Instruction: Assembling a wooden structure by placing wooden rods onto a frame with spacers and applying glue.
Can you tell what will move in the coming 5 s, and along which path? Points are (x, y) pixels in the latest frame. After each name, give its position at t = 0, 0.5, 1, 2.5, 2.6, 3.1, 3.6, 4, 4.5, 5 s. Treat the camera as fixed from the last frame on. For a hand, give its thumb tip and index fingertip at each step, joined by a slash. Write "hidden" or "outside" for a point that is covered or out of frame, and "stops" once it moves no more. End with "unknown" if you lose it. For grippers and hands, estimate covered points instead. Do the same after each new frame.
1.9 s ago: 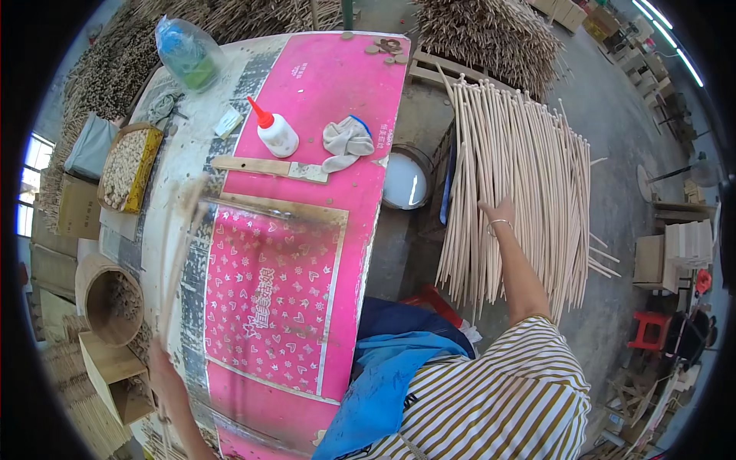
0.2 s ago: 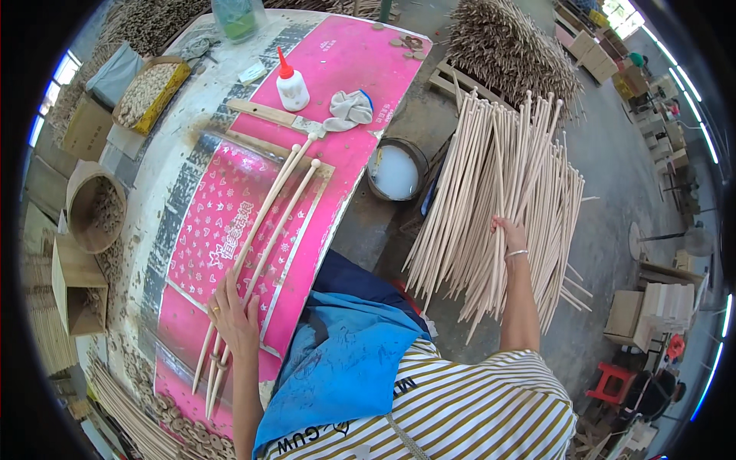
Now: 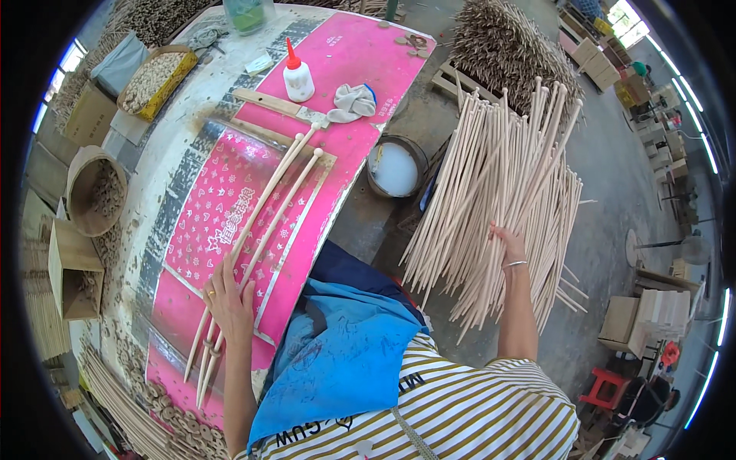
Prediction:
bundle of wooden rods: (523, 178) (543, 152) (134, 62) (168, 217) (166, 235) (162, 257) (167, 258) (156, 264) (136, 100) (149, 83)
wooden rod with spacer: (251, 221) (239, 240) (190, 286) stops
wooden rod with spacer: (255, 216) (245, 240) hidden (212, 305) stops
wooden rod with spacer: (255, 255) (253, 264) hidden (260, 303) stops
white glue bottle with red nozzle: (298, 79) (298, 79) hidden (298, 66) (279, 71) stops
left hand: (250, 284)/(225, 255) (254, 278)/(226, 249) (236, 293)/(56, 143) (152, 286)/(139, 255) (156, 282)/(145, 252) (152, 287)/(145, 258) (182, 284)/(173, 261) (181, 287)/(175, 277) (109, 236)/(105, 232) (109, 223)/(98, 216)
right hand: (495, 231)/(494, 223) (497, 258)/(503, 230) (217, 166)/(206, 100) (318, 70)/(332, 49) (321, 57)/(337, 34) (220, 199)/(196, 188) (218, 197)/(210, 190) (213, 192)/(205, 187) (226, 131)/(224, 125) (240, 118)/(242, 108)

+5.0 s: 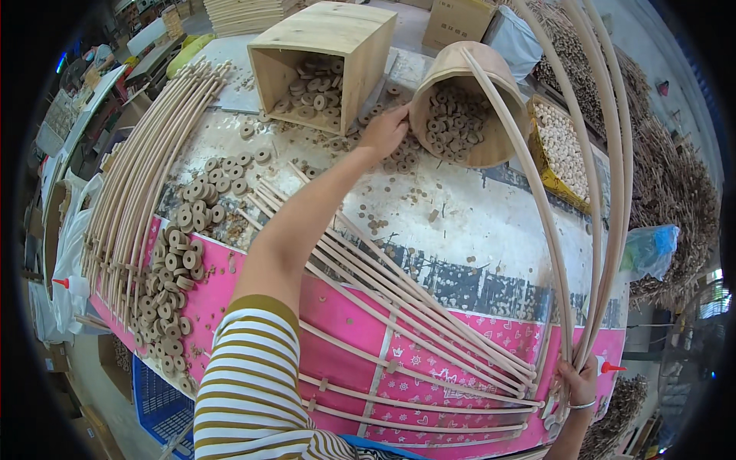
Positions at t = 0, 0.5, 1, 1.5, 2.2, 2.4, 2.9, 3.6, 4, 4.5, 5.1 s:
bundle of wooden rods: (596, 201) (599, 204) (583, 218) (536, 230) (522, 244) (504, 245) (491, 246) (475, 254) (455, 253) (435, 243) (407, 231)
left hand: (406, 124)/(412, 102) (414, 146)/(407, 127) (396, 142)/(397, 136) (371, 144)/(369, 144) (348, 166)/(348, 161) (348, 163)/(348, 162) (331, 171)/(333, 162) (321, 186)/(316, 184) (278, 173)/(288, 179) (250, 190)/(260, 195) (259, 217)/(266, 223)
right hand: (562, 363)/(567, 350) (555, 377)/(562, 366) (542, 401)/(545, 392) (522, 417)/(527, 403) (506, 424)/(511, 408) (499, 429)/(502, 412) (493, 428)/(495, 411) (490, 430)/(493, 410) (485, 432)/(489, 413) (482, 431)/(485, 411) (473, 421)/(474, 402)

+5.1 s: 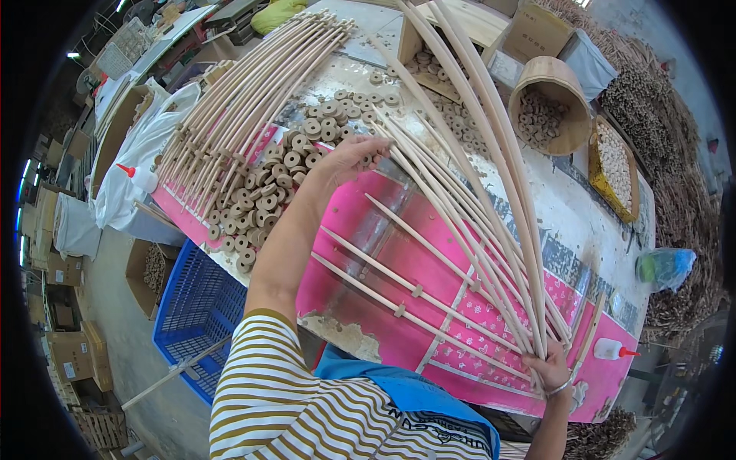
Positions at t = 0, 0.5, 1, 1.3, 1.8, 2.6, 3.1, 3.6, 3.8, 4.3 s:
bundle of wooden rods: (500, 184) (465, 177) (517, 202) (478, 210) (469, 196) (474, 187) (463, 207) (454, 207) (447, 183) (449, 179)
left hand: (389, 143)/(391, 150) (334, 147)/(346, 148) (342, 118)/(357, 126) (345, 114)/(360, 120) (385, 148)/(396, 151) (341, 121)/(353, 120) (337, 114)/(348, 114) (336, 119)/(344, 121) (377, 144)/(378, 143) (313, 129)/(325, 128)
right hand: (522, 358)/(524, 342) (520, 309)/(524, 286) (521, 361)/(521, 344) (511, 367)/(510, 348) (499, 345)/(499, 325) (511, 332)/(508, 312) (509, 352)/(507, 336) (506, 351)/(503, 331) (495, 331)/(493, 313) (499, 314)/(500, 301)

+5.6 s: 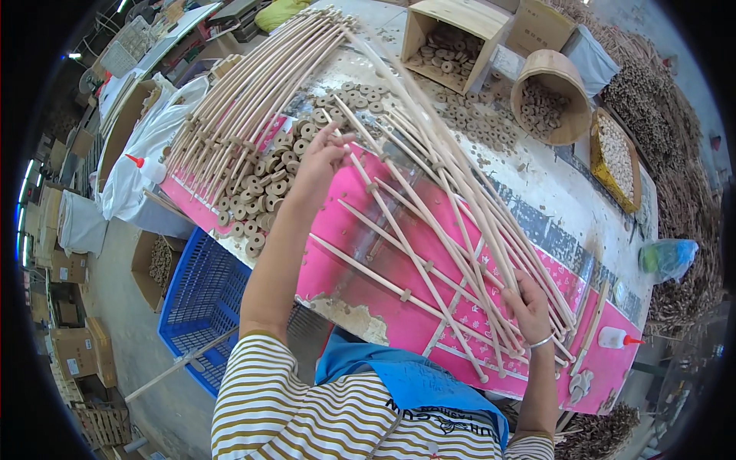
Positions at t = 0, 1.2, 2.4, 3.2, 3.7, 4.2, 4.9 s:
bundle of wooden rods: (454, 167) (437, 200) (490, 176) (538, 185) (527, 189) (523, 188) (497, 200)
left hand: (342, 149)/(333, 124) (326, 102)/(322, 97) (453, 227)/(461, 215) (451, 135)/(467, 120) (444, 127)/(461, 121) (444, 87)/(442, 83) (428, 83)/(439, 84)
right hand: (505, 291)/(504, 275) (512, 329)/(508, 320) (515, 263)/(511, 259) (542, 280)/(539, 272) (537, 291)/(535, 282) (541, 302)/(535, 293) (534, 316)/(528, 307)

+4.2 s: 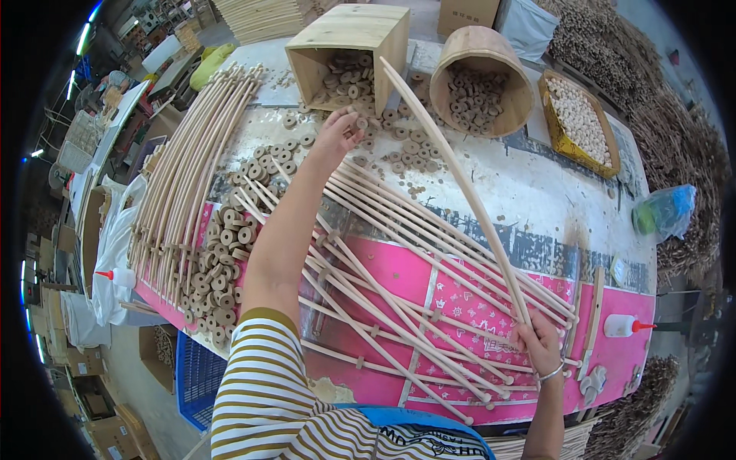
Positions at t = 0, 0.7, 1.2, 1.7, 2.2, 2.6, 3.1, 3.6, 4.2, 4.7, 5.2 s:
bundle of wooden rods: (474, 201) (446, 225) (402, 218) (368, 251) (368, 258) (372, 305) (375, 302) hidden hidden hidden hidden
small bundle of wooden rods: (449, 233) (449, 233) (449, 233) (449, 233) (449, 233) (449, 233) (449, 233) (449, 233) (438, 234) (439, 212) (444, 212)
brown ring spacer: hidden hidden (331, 201) (279, 270) (263, 262) (225, 238) (225, 240) hidden hidden hidden hidden
left hand: (356, 116)/(355, 111) (333, 121)/(347, 116) (329, 167)/(347, 172) (271, 251)/(269, 243) (275, 267)/(265, 256) (235, 241)/(227, 226) (238, 246)/(231, 230) (270, 290)/(264, 260) (333, 276)/(342, 252) (296, 202)/(323, 198) (305, 152)/(313, 148)
right hand: (521, 325)/(514, 314) (516, 341)/(509, 331) (475, 323)/(468, 316) (465, 350)/(456, 338) (467, 358)/(459, 337) (479, 377)/(466, 359) (476, 378)/(463, 361) (424, 356)/(419, 331) (490, 286)/(500, 257) (502, 288)/(505, 267) (517, 337)/(515, 321)

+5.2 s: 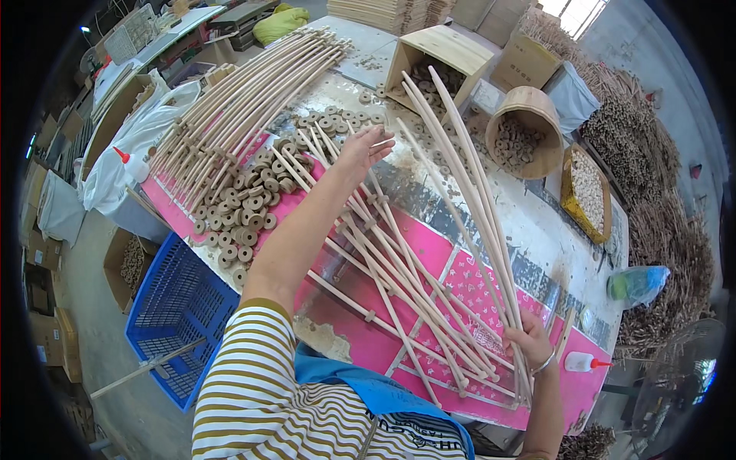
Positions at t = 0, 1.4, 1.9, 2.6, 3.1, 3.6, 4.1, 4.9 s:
small bundle of wooden rods: (477, 213) (429, 194) (503, 205) (506, 216) (485, 217) (460, 207) (474, 207) (483, 229)
left hand: (377, 127)/(383, 127) (385, 176)/(394, 175) (421, 160)/(425, 148) (427, 144)/(433, 139) (408, 123)/(413, 129) (410, 173)/(412, 171) (358, 129)/(367, 131) (373, 142)/(375, 120)
right hand: (505, 331)/(504, 319) (469, 291)/(471, 276) (510, 293)/(513, 289) (515, 326)/(517, 320) (506, 328)/(508, 322) (490, 305)/(492, 297) (502, 316)/(497, 308) (495, 323)/(495, 321)

